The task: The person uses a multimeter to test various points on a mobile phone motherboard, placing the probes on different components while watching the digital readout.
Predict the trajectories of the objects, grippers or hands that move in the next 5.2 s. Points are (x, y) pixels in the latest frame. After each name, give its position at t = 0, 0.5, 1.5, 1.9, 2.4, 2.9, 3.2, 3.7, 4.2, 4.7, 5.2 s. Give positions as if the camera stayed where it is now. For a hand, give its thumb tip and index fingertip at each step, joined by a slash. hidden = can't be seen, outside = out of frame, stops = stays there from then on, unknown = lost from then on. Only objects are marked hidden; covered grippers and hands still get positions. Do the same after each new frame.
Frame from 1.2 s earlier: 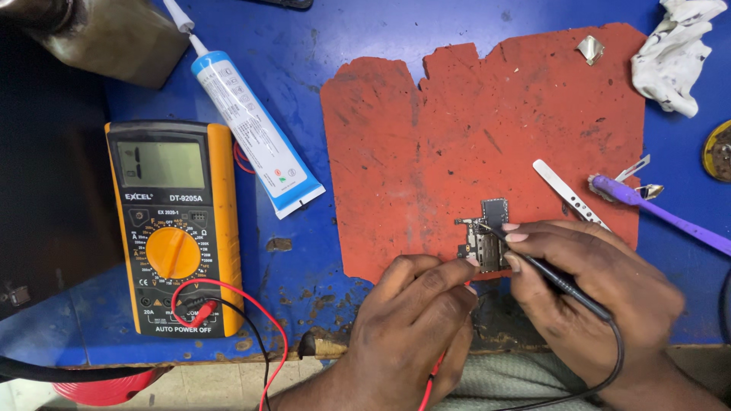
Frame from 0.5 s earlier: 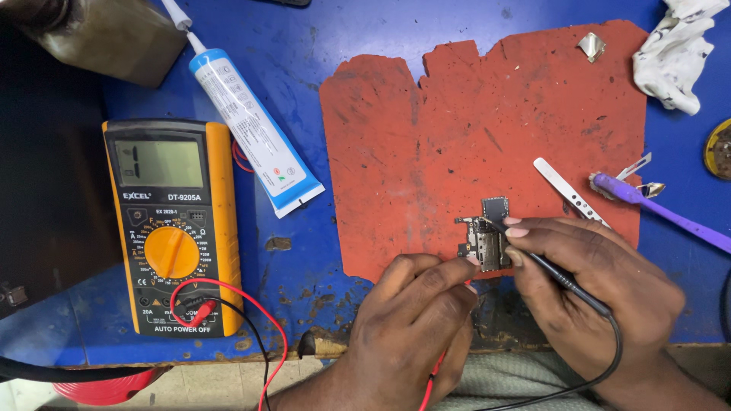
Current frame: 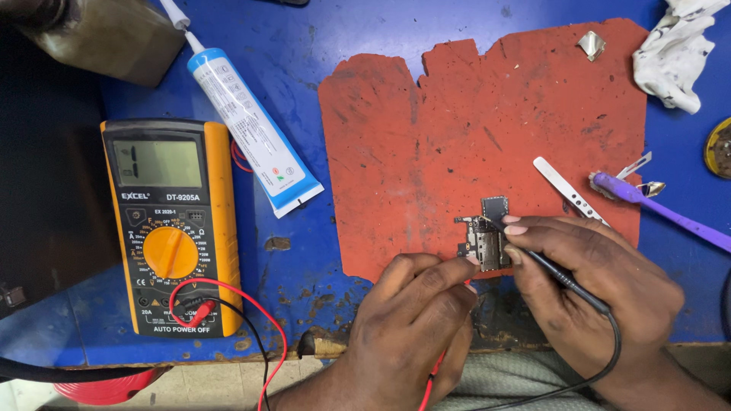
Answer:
small phone motherboard: (485, 239) (485, 239) (485, 239) (485, 239) (472, 242) (481, 239) (476, 244) (472, 254) stops
black multimeter probe: (548, 267) (547, 267) (547, 271) (557, 266) (532, 244) (550, 236) (545, 228) (584, 270) (557, 283) (551, 280) (552, 273)
red multimeter probe: (453, 323) (453, 322) (453, 324) (455, 321) (431, 327) (430, 300) (431, 301) (440, 306) stops
left hand: (460, 318)/(469, 299) (459, 319)/(468, 301) (466, 330)/(471, 299) (456, 333)/(465, 308) (447, 313)/(451, 292) (454, 281)/(447, 272) (447, 278)/(444, 270) (451, 290)/(453, 276) (453, 287)/(450, 273) (451, 291)/(453, 275) (452, 292)/(453, 278)
right hand: (514, 251)/(523, 229) (516, 247)/(523, 228) (514, 250)/(519, 231) (516, 249)/(520, 238) (510, 257)/(505, 232) (484, 277)/(517, 230) (482, 279)/(515, 225) (559, 269)/(560, 235) (505, 260)/(527, 249) (499, 258)/(520, 246) (503, 257)/(522, 241)

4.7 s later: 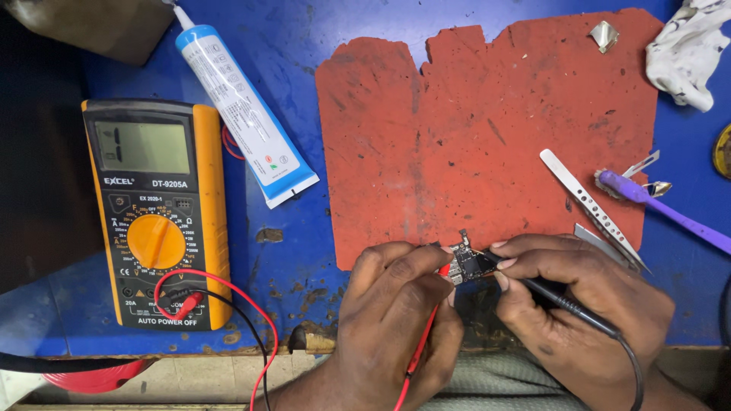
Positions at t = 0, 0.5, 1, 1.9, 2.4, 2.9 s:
black multimeter probe: (548, 296) (550, 288) (550, 290) (560, 284) (544, 283) (548, 284)
red multimeter probe: (431, 316) (431, 314) (431, 314) (445, 306) (431, 308) (432, 310)

